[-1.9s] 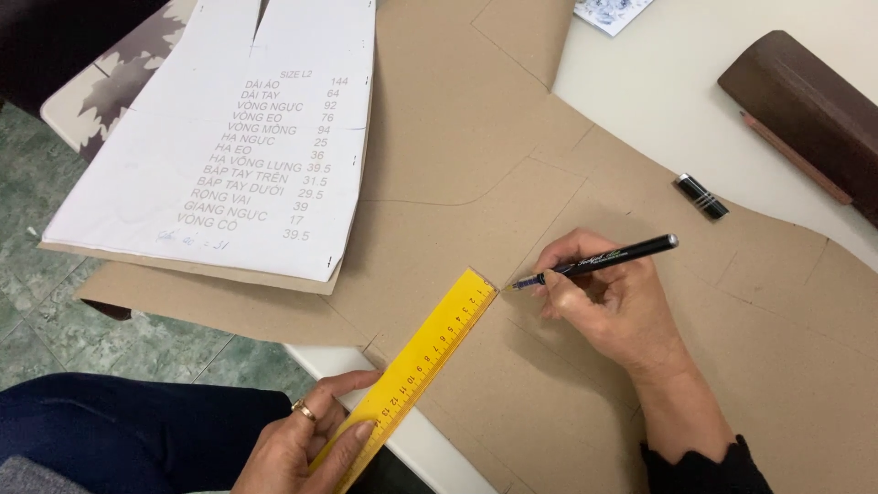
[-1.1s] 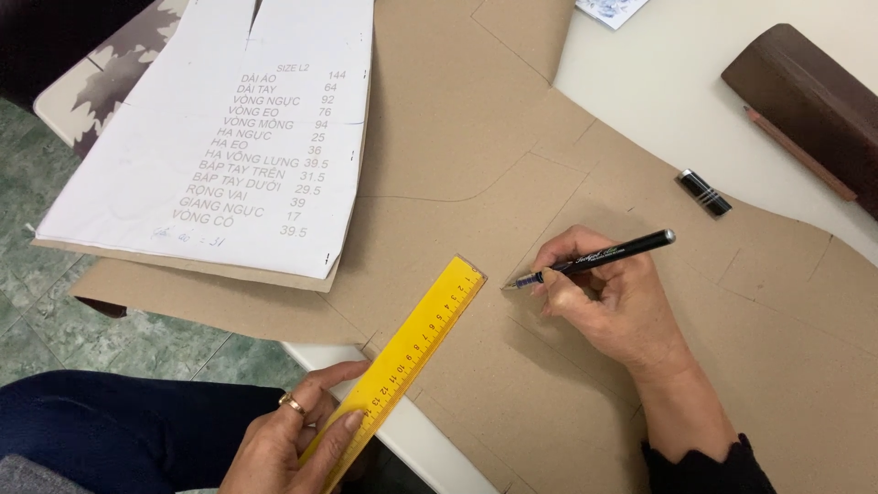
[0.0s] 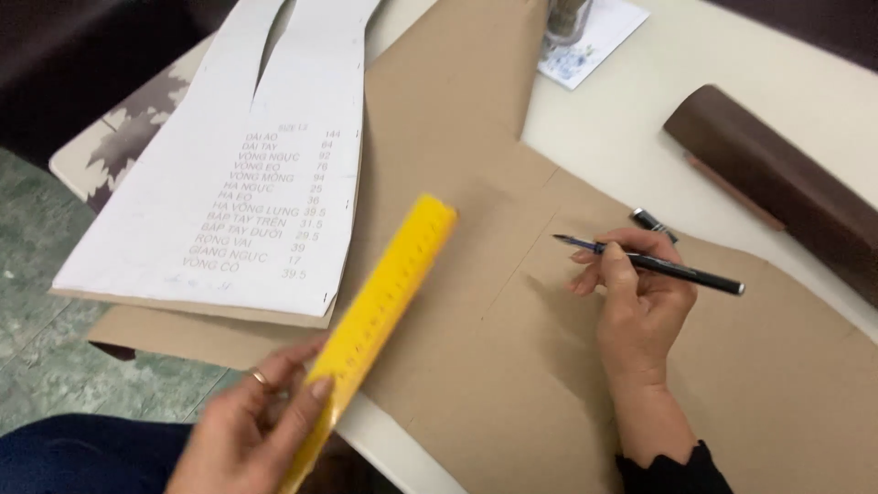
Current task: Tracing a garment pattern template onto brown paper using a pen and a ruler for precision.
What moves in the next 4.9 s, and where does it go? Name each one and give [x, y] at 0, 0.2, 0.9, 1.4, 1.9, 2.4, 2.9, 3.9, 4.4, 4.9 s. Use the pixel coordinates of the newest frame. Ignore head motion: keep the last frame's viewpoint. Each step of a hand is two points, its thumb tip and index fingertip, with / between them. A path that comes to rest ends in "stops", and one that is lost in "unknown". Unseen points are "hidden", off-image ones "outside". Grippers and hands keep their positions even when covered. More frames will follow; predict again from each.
yellow ruler: [359, 343] [169, 186] [331, 403] [403, 398] [426, 382] [470, 354] [463, 355] [487, 348] [478, 347] [474, 354]
black pen: [652, 265] [726, 251] [622, 271] [633, 265] [675, 250] [661, 253] stops
left hand: [325, 383]/[333, 337] [141, 125]/[139, 116] [310, 417]/[311, 391] [455, 403]/[475, 361] [466, 385]/[491, 349] [486, 366]/[501, 336] [482, 366]/[499, 333] [500, 412]/[506, 332] [494, 368]/[501, 331] [491, 368]/[501, 333]
right hand: [612, 246]/[601, 246] [707, 222]/[685, 211] [583, 273]/[579, 256] [597, 262]/[596, 239] [652, 244]/[650, 221] [621, 254]/[631, 222] [614, 254]/[629, 220] stops

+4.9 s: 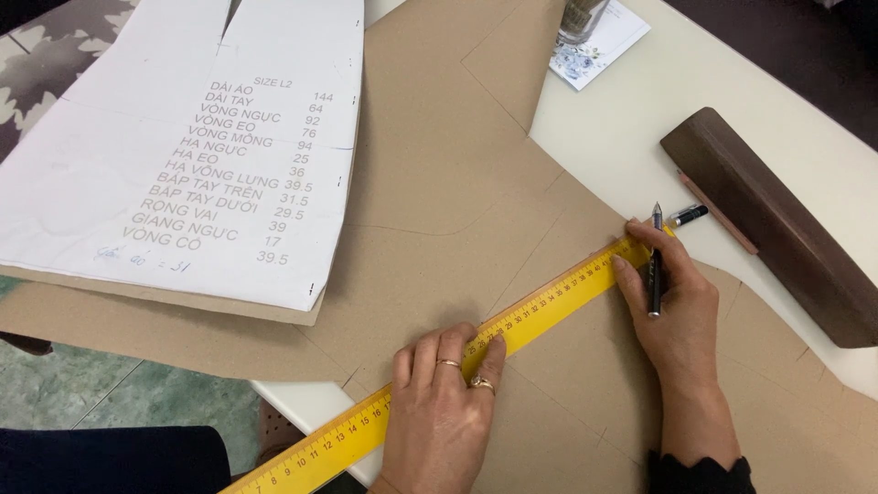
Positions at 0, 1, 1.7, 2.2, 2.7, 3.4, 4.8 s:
yellow ruler: [464, 357] [476, 346] [473, 343] [459, 355] [442, 358] [459, 355] [478, 348]
black pen: [656, 263] [654, 261] [652, 260] [691, 263] [546, 262] [630, 227] [658, 327]
left hand: [483, 372]/[496, 336] [486, 361]/[494, 337] [548, 376]/[543, 322] [559, 359]/[557, 320] [557, 443]/[547, 397] [555, 379]/[553, 339] [480, 372]/[513, 335]
right hand: [616, 264]/[625, 230] [617, 261]/[625, 231] [614, 259]/[620, 230] [666, 245]/[659, 221] [509, 278]/[500, 286] [587, 242]/[579, 249] [635, 319]/[621, 287]

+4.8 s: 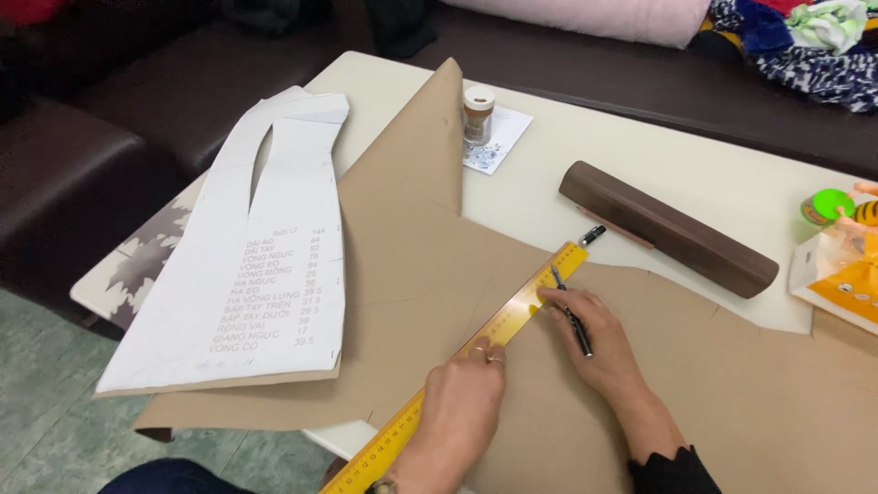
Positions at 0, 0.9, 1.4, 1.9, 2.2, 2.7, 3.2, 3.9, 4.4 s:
yellow ruler: [460, 368] [414, 366] [407, 393] [408, 390] [417, 374] [412, 376] [413, 394] stops
black pen: [572, 314] [497, 271] [471, 273] stops
left hand: [469, 388]/[487, 354] [388, 426]/[374, 421] [408, 455]/[378, 416] [397, 445]/[384, 414] [417, 449]/[396, 409] [400, 437]/[387, 410] [407, 480]/[404, 419] [411, 473]/[404, 420] [405, 468]/[400, 419]
right hand: [555, 313]/[541, 294] [479, 280]/[469, 262] [446, 293]/[442, 262] [449, 289]/[451, 261] [447, 285]/[451, 259] [448, 287]/[452, 261] [448, 288]/[453, 266] stops

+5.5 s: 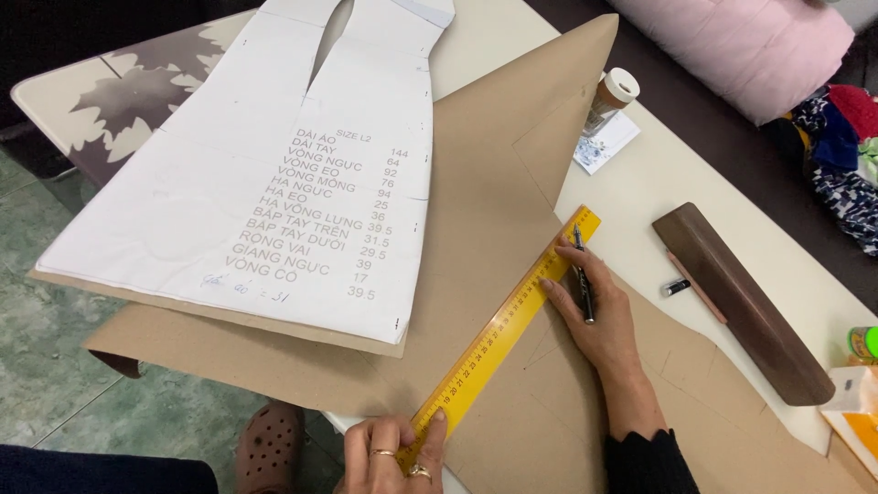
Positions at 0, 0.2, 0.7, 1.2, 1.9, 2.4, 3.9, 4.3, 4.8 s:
yellow ruler: [480, 362] [482, 361] [472, 375] [451, 397] [455, 395] [463, 389] [471, 364] [497, 340] [482, 343]
black pen: [583, 277] [583, 276] [586, 281] [581, 282] [478, 352] [489, 345] [631, 324] outside outside
left hand: [443, 421]/[409, 437] [447, 423]/[411, 435] [484, 451]/[462, 418] [533, 383]/[524, 342] [537, 414]/[523, 378] [545, 445]/[530, 407] [511, 393]/[513, 359] [444, 430]/[463, 372] [409, 429]/[397, 397]
right hand: [544, 284]/[552, 255] [544, 284]/[551, 255] [545, 287]/[553, 262] [542, 289]/[554, 263] [455, 383]/[434, 379] [464, 377]/[444, 375] [603, 329]/[574, 320] outside/[688, 476] outside

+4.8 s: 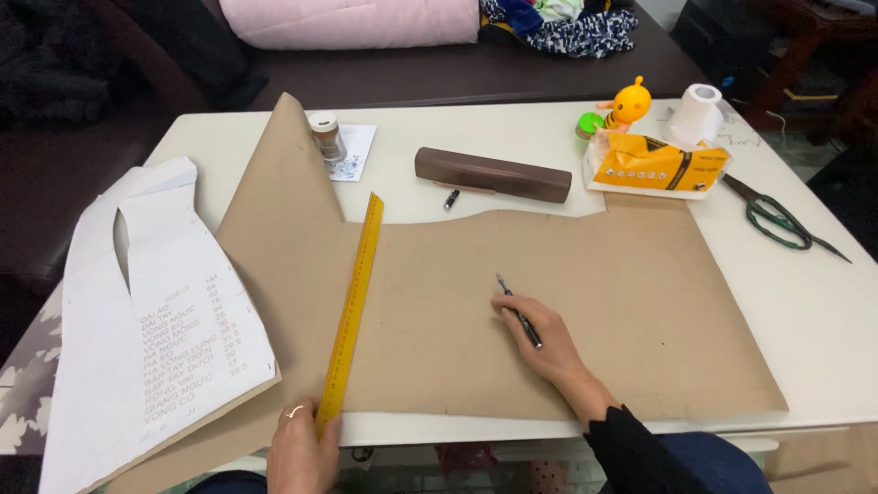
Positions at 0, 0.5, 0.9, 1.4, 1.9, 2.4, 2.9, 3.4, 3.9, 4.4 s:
yellow ruler: [346, 336] [364, 342] [387, 292] [321, 274] [416, 288] [464, 246] [605, 259] [588, 256] [592, 261] [594, 260]
black pen: [520, 313] [554, 302] [558, 296] [583, 197] [478, 207] [502, 235] [602, 254] [548, 257] [559, 263] [558, 263]
left hand: [336, 417]/[321, 408] [352, 404]/[349, 384] [385, 411]/[355, 370] [267, 256]/[305, 238] [395, 265]/[421, 256] [418, 248]/[425, 232] [444, 303]/[441, 267] [451, 299]/[456, 277] stops
right hand: [507, 315]/[494, 304] [542, 296]/[532, 289] [544, 290]/[532, 286] [562, 200]/[555, 198] [480, 224]/[469, 213] [488, 263]/[473, 231] [594, 272]/[575, 249] [532, 278]/[521, 256] [538, 279]/[533, 259] [537, 278]/[533, 259]

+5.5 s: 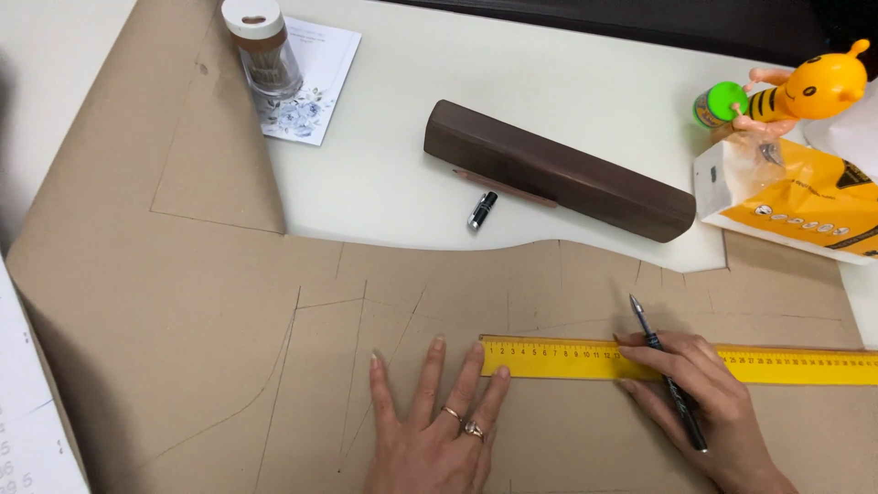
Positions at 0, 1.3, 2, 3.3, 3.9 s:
yellow ruler: [686, 362] [657, 356] [717, 378] hidden hidden
black pen: [669, 376] [667, 372] [671, 353] outside outside
white garment pattern template: [27, 405] [27, 405] [27, 405] outside [410, 472]
left hand: [487, 437]/[505, 370] [474, 415]/[506, 364] [532, 406]/[506, 327] outside outside
right hand: [623, 387]/[623, 353] [622, 381]/[624, 354] [655, 354]/[643, 328] outside outside

